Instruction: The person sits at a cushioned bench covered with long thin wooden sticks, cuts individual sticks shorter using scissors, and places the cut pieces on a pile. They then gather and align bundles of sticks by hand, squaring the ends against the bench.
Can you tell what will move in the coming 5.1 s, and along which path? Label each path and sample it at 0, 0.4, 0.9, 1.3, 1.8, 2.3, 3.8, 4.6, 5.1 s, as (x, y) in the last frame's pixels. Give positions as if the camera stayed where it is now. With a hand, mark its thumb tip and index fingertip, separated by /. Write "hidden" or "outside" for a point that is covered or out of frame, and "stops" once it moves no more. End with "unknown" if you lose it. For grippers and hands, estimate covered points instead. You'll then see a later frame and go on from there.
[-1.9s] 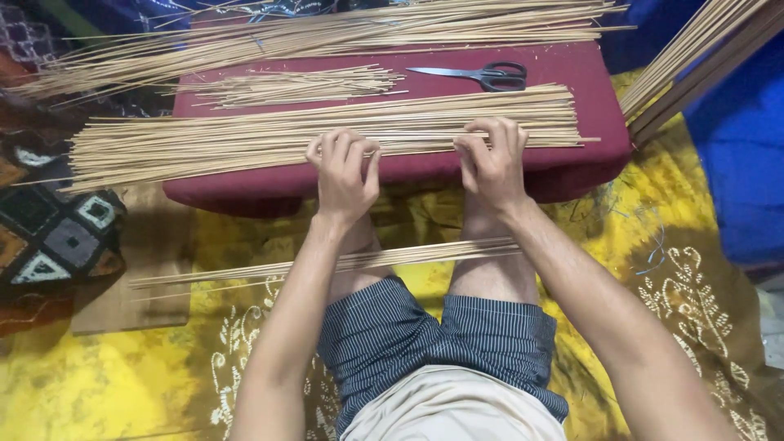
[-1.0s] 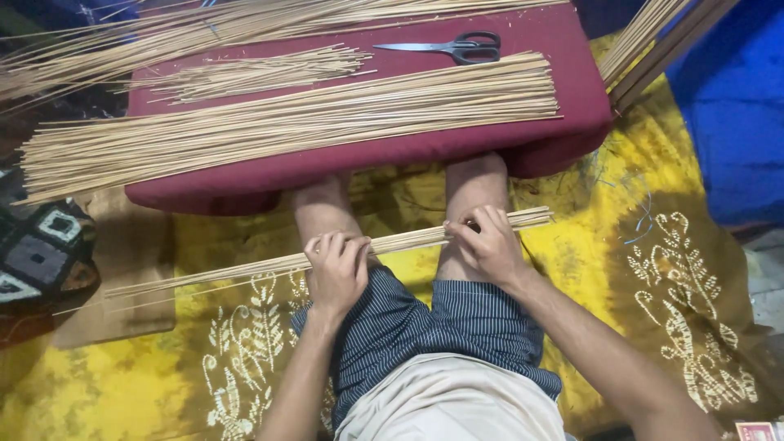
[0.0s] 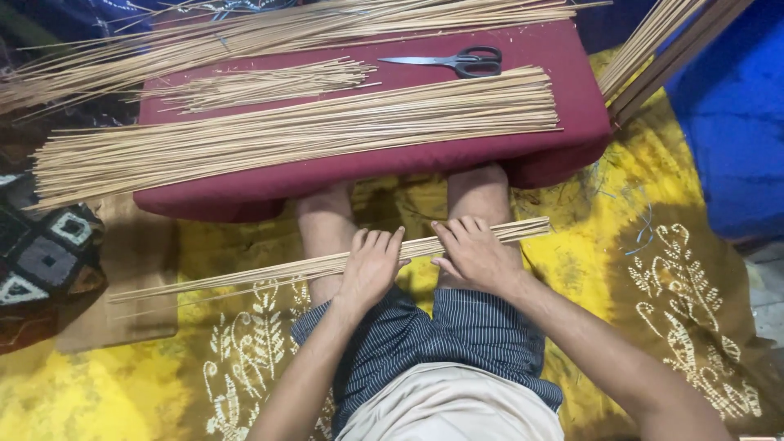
small bundle of long thin wooden sticks: (333, 263) (327, 265) (313, 268) (311, 270) (314, 262) (299, 265) (286, 267) (288, 262) (290, 261)
left hand: (406, 263)/(401, 228) (403, 261)/(394, 254) (396, 256)/(389, 255) (412, 253)/(407, 254) (414, 251)/(407, 252) (407, 245)/(400, 248) (405, 244)/(401, 249) (408, 240)/(401, 246) (408, 238)/(401, 245)
right hand: (436, 261)/(436, 226) (438, 252)/(448, 246) (436, 249)/(446, 243) (449, 245)/(449, 225) (551, 170)/(514, 162) (477, 224)/(482, 186) (428, 246)/(450, 236) stops

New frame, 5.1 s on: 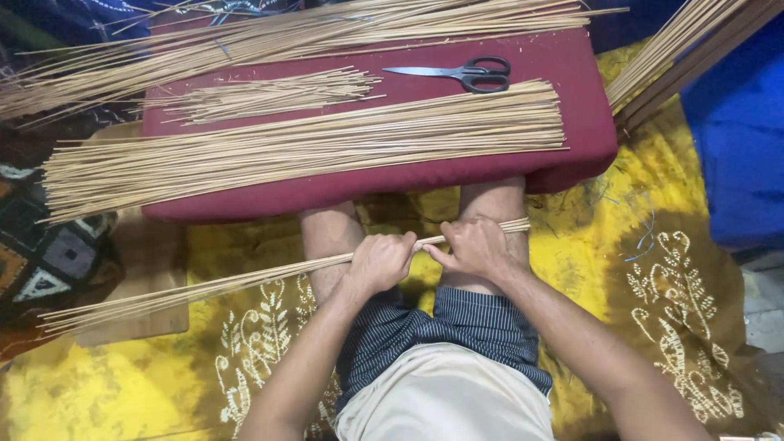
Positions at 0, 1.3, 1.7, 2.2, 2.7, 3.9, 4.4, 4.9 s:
right hand: (430, 251)/(453, 241) (432, 250)/(451, 242) (437, 247)/(451, 242) (443, 243)/(448, 237) (431, 248)/(447, 248) (426, 249)/(446, 249) stops

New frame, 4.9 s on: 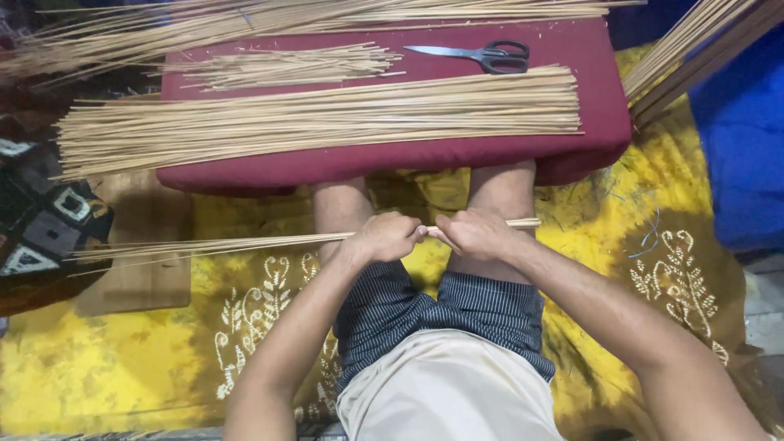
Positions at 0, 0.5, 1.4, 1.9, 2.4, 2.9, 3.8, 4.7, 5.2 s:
left hand: (420, 231)/(411, 239) (418, 228)/(416, 244) (407, 223)/(408, 222) (420, 225)/(412, 227) (423, 227)/(413, 236) (424, 226)/(417, 239) (426, 227)/(418, 242) (421, 233)/(408, 238) (421, 237)/(409, 241)
right hand: (436, 235)/(456, 235) (436, 233)/(452, 231) (448, 225)/(458, 224) (440, 233)/(459, 232) (434, 237)/(459, 234) (431, 239)/(459, 238) (437, 234)/(460, 235) (443, 236)/(460, 232) (444, 237)/(458, 236)

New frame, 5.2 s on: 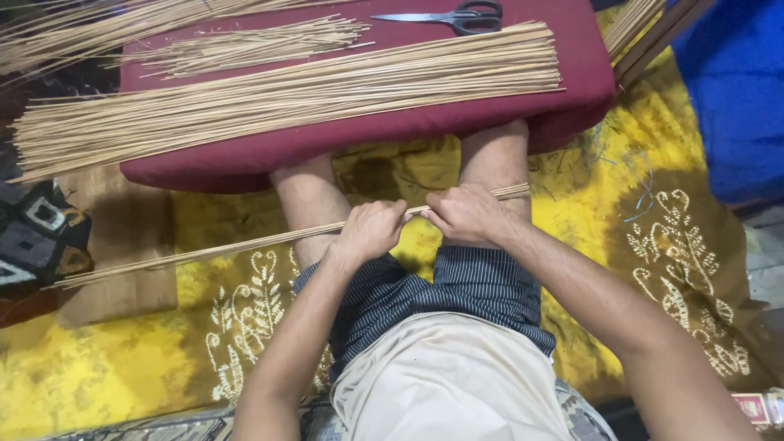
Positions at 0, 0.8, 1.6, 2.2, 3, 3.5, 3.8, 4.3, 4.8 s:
left hand: (406, 217)/(394, 222) (401, 217)/(391, 222) (403, 218)/(400, 218) (413, 214)/(408, 213) (414, 213)/(408, 215) (408, 217)/(400, 221) (407, 217)/(400, 222) (405, 216)/(397, 219) (413, 216)/(407, 216)
right hand: (429, 215)/(444, 213) (431, 214)/(447, 210) (436, 209)/(454, 206) (552, 135)/(507, 124) (571, 133)/(491, 131) (563, 126)/(476, 137) (558, 126)/(474, 139) (544, 127)/(465, 146) (438, 215)/(459, 205)

